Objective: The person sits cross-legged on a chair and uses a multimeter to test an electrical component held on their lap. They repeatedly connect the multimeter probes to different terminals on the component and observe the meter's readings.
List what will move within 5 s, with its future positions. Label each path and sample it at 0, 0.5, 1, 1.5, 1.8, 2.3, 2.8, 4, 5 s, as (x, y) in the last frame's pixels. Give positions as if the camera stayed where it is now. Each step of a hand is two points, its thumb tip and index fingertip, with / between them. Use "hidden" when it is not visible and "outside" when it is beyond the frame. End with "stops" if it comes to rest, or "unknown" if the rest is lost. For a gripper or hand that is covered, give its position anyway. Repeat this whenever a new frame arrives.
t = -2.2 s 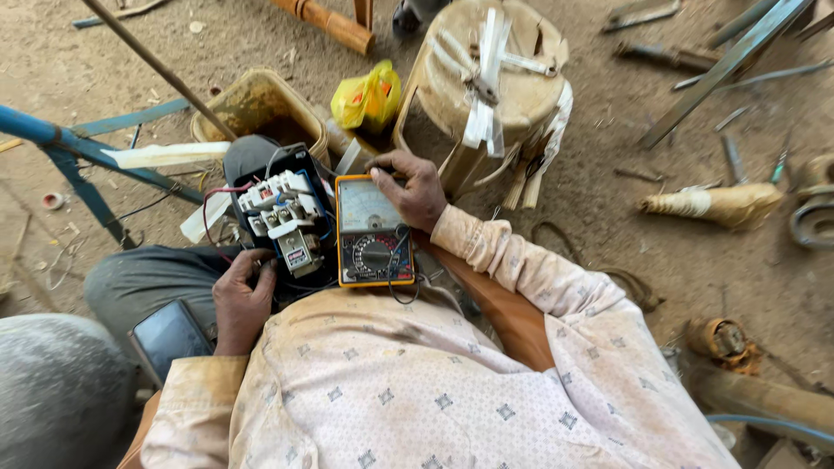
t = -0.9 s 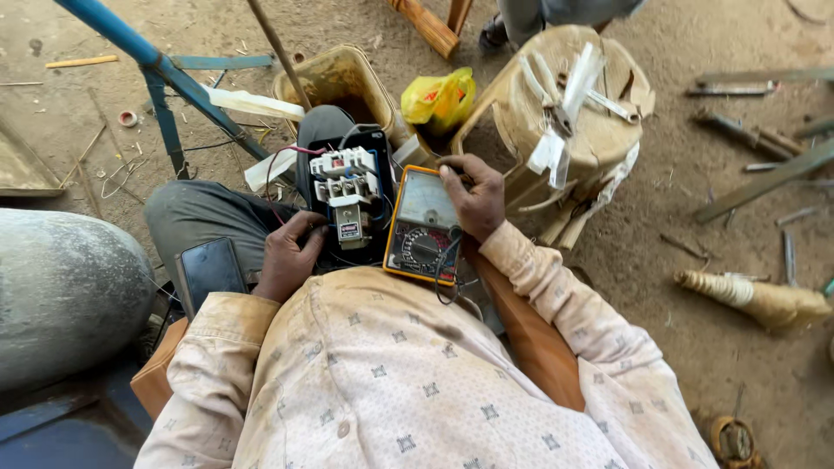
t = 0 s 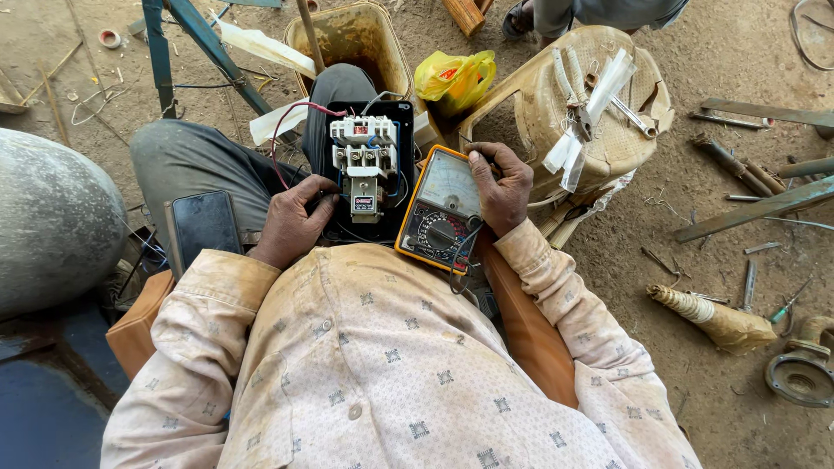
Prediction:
left hand: (336, 198)/(337, 189) (336, 199)/(336, 189) (335, 198)/(336, 190) (334, 199)/(334, 189) (334, 199)/(334, 189) (335, 199)/(334, 191) (335, 199)/(334, 191) (331, 195)/(333, 177) (370, 242)/(374, 225)
right hand: (472, 156)/(469, 150) (472, 155)/(468, 149) (471, 155)/(468, 150) (471, 156)/(467, 150) (471, 157)/(467, 151) (472, 158)/(467, 151) (470, 156)/(466, 151) (464, 208)/(455, 189) (419, 264)/(414, 248)

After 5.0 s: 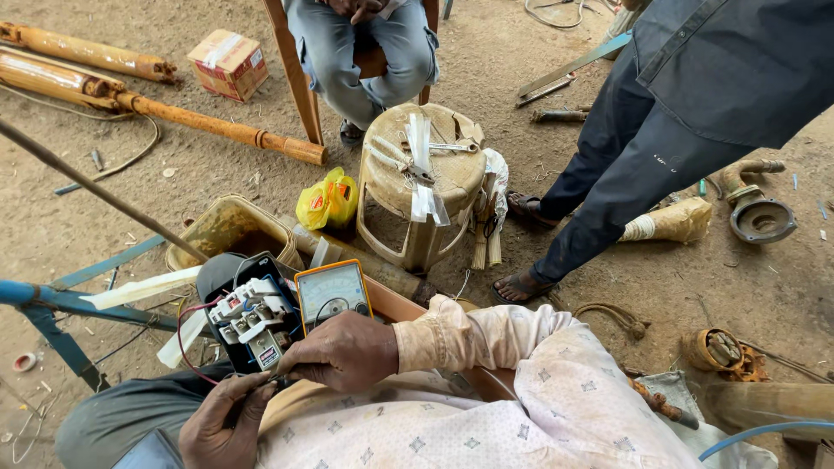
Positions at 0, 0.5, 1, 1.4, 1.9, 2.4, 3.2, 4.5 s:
left hand: (268, 389)/(261, 374) (259, 392)/(252, 381) (261, 395)/(251, 381) (268, 394)/(261, 382) (262, 395)/(254, 386) (261, 394)/(252, 382) (258, 395)/(248, 385) (250, 369)/(235, 370)
right hand: (299, 382)/(285, 373) (300, 383)/(286, 374) (301, 386)/(285, 376) (301, 388)/(284, 378) (557, 127)/(510, 108) (669, 126)/(630, 95) (671, 124)/(629, 87) (491, 138)/(483, 98)

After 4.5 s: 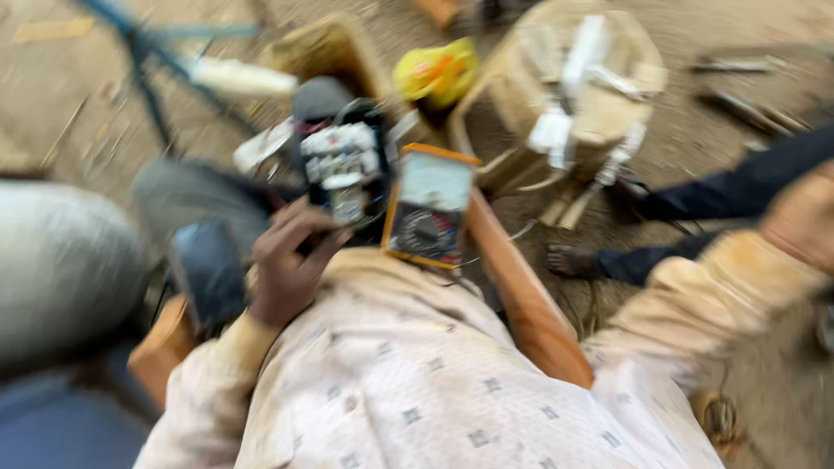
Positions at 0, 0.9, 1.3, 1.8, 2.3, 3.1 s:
small red coil: hidden (361, 249) (368, 244) (364, 242) (374, 226) (368, 235)
left hand: (343, 235)/(331, 230) (339, 235)/(334, 222) (355, 244)/(351, 232) (333, 241)/(329, 214) (354, 253)/(334, 219) (363, 253)/(359, 223)
right hand: (716, 126)/(728, 74) (384, 241)/(359, 213) (385, 213)/(366, 203) (382, 213)/(364, 206) (386, 199)/(375, 200) (386, 211)/(372, 206)

